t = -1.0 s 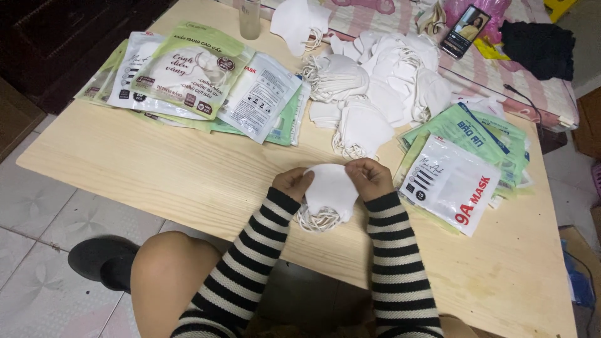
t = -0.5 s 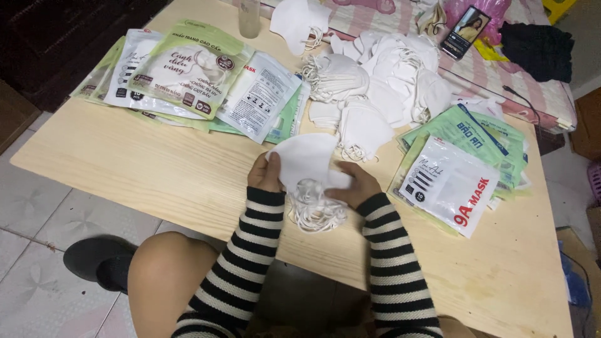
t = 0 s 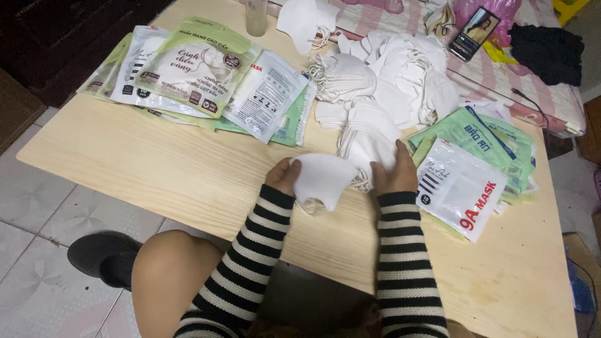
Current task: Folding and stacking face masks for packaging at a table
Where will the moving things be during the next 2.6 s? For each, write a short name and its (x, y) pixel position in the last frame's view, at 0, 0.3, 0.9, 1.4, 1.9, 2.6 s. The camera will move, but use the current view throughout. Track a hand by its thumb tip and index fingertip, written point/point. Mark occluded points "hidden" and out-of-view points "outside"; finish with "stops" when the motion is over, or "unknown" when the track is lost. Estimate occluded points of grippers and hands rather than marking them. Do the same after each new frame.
white folded face mask: hidden (374, 148) (353, 174) (332, 187) stops
left hand: (296, 160)/(302, 163) (308, 168)/(312, 168) (300, 165)/(308, 166) (308, 170)/(313, 169) (308, 169)/(313, 167) (307, 171)/(315, 172)
right hand: (373, 164)/(398, 141) (375, 166)/(389, 149) (366, 165)/(374, 158) (341, 170)/(345, 165) (369, 168)/(398, 148) (389, 159)/(393, 154)

